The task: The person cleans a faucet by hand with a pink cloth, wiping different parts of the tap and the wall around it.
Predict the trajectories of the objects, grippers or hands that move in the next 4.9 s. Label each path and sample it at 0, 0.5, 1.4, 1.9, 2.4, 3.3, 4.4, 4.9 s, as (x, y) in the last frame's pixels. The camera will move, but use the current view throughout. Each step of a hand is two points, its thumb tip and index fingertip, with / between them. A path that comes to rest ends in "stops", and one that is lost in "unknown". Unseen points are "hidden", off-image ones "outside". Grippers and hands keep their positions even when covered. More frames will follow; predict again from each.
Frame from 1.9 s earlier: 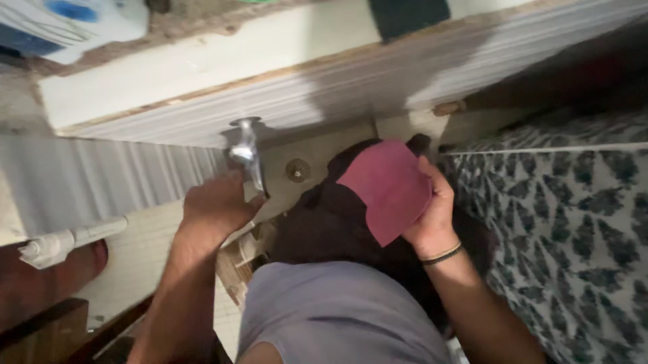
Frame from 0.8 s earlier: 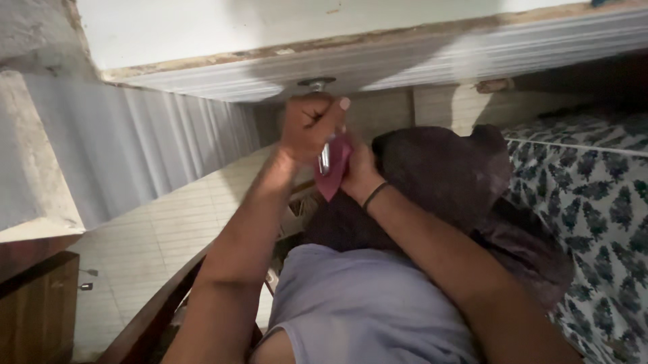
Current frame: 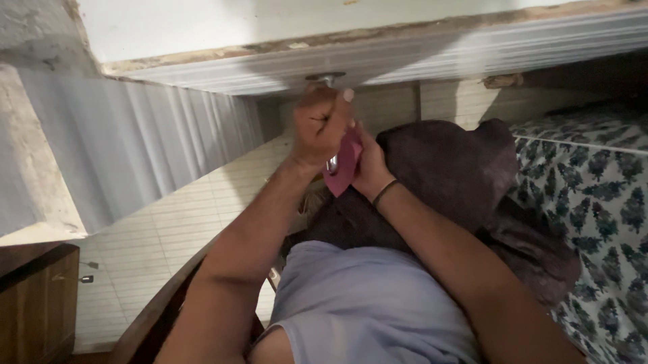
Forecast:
left hand: (347, 94)/(344, 126) (345, 90)/(350, 120) (339, 85)/(348, 121) (346, 92)/(346, 125) (334, 104)/(347, 120) (345, 96)/(353, 122) (341, 100)/(354, 115) (349, 95)/(347, 122)
right hand: (359, 123)/(338, 119) (359, 123)/(335, 119) (358, 121)/(330, 119) (355, 123)/(335, 121) (356, 129)/(328, 128) (356, 125)/(327, 124) (358, 125)/(328, 123) (361, 125)/(334, 111)

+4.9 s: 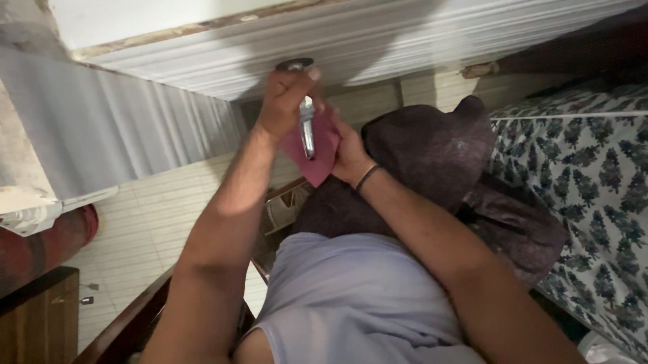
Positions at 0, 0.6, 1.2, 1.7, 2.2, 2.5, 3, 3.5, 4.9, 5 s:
left hand: (314, 74)/(318, 102) (304, 68)/(316, 97) (301, 67)/(320, 93) (323, 82)/(333, 99) (323, 76)/(321, 104) (318, 71)/(319, 100) (312, 69)/(316, 97) (306, 68)/(313, 96) (296, 64)/(308, 95) (294, 65)/(308, 94)
right hand: (336, 109)/(310, 100) (339, 110)/(311, 110) stops

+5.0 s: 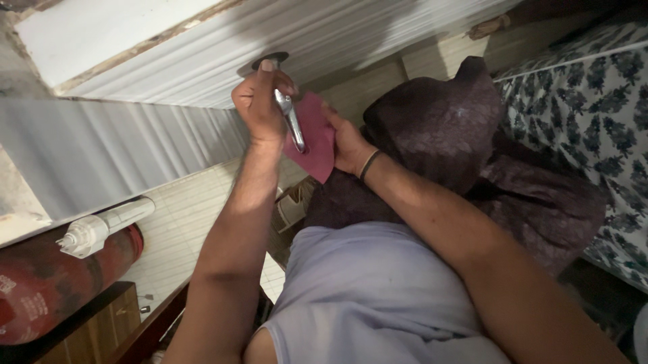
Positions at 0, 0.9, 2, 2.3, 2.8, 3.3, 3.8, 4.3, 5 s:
left hand: (263, 65)/(286, 90) (272, 72)/(288, 78) (281, 64)/(291, 87) (233, 102)/(242, 100) (295, 121)/(303, 113) (284, 122)/(282, 109) (283, 125)/(286, 109) (287, 129)/(289, 116) (295, 129)/(297, 119)
right hand: (324, 103)/(303, 106) (322, 104)/(300, 111) (322, 104)/(300, 111) (322, 104)/(298, 113) (316, 132)/(306, 134) (312, 138)/(307, 127) (305, 141)/(300, 132) (307, 144)/(302, 140) (312, 145)/(305, 134)

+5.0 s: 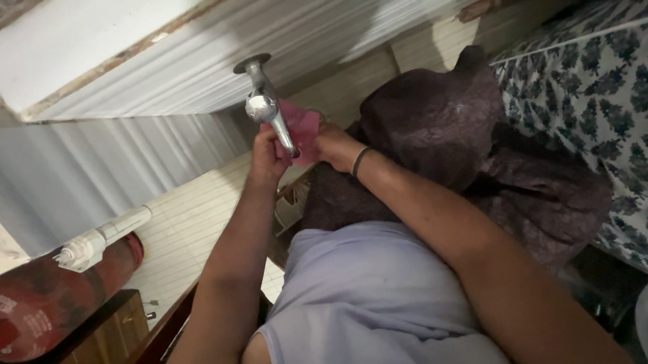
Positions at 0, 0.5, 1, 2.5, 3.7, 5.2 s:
left hand: (282, 128)/(283, 117) (280, 131)/(282, 118) (266, 131)/(280, 122) (272, 127)/(290, 121) (282, 128)/(293, 126) (284, 127)/(292, 125)
right hand: (300, 143)/(292, 133) (299, 131)/(291, 124) (309, 114)/(298, 124) (291, 137)/(292, 142) (297, 142)/(298, 151) (298, 147)/(297, 147)

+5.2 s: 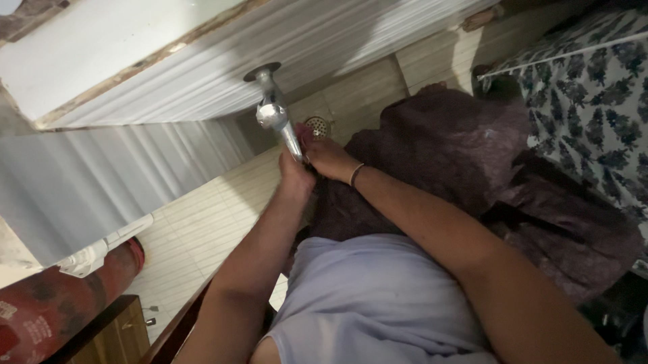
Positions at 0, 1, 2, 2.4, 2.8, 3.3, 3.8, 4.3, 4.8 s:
right hand: (308, 153)/(307, 154) (313, 153)/(306, 150) (319, 147)/(310, 142) (316, 145)/(308, 141) (316, 150)/(307, 142) (319, 140)/(311, 135) (315, 144)/(310, 141) (319, 146)/(312, 139) (303, 157)/(313, 116)

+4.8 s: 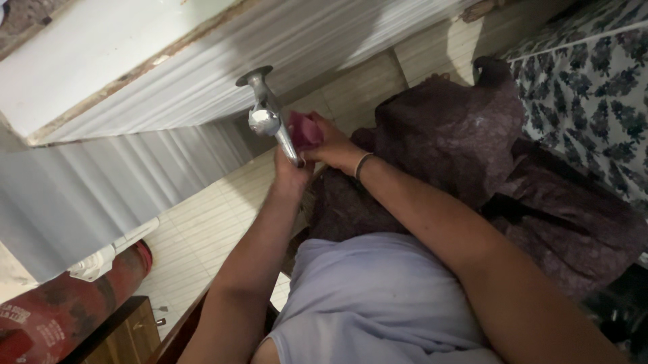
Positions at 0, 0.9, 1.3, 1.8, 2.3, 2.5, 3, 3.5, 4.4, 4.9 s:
pink cloth: (305, 131) (305, 139) (306, 141) (305, 144) stops
left hand: (290, 129)/(299, 123) (282, 132)/(302, 128) (281, 133)/(300, 128) (235, 129)/(238, 115) (274, 135)/(248, 105) (281, 133)/(254, 102) (282, 126)/(256, 100) (282, 123)/(254, 99) stops
right hand: (300, 155)/(308, 113) (299, 155)/(292, 146) (299, 152)/(292, 144) (296, 150)/(290, 148) (300, 148)/(294, 144) (301, 147)/(293, 142) (302, 146)/(293, 143) (301, 145)/(294, 141) (301, 141)/(292, 139) (303, 142)/(296, 134)

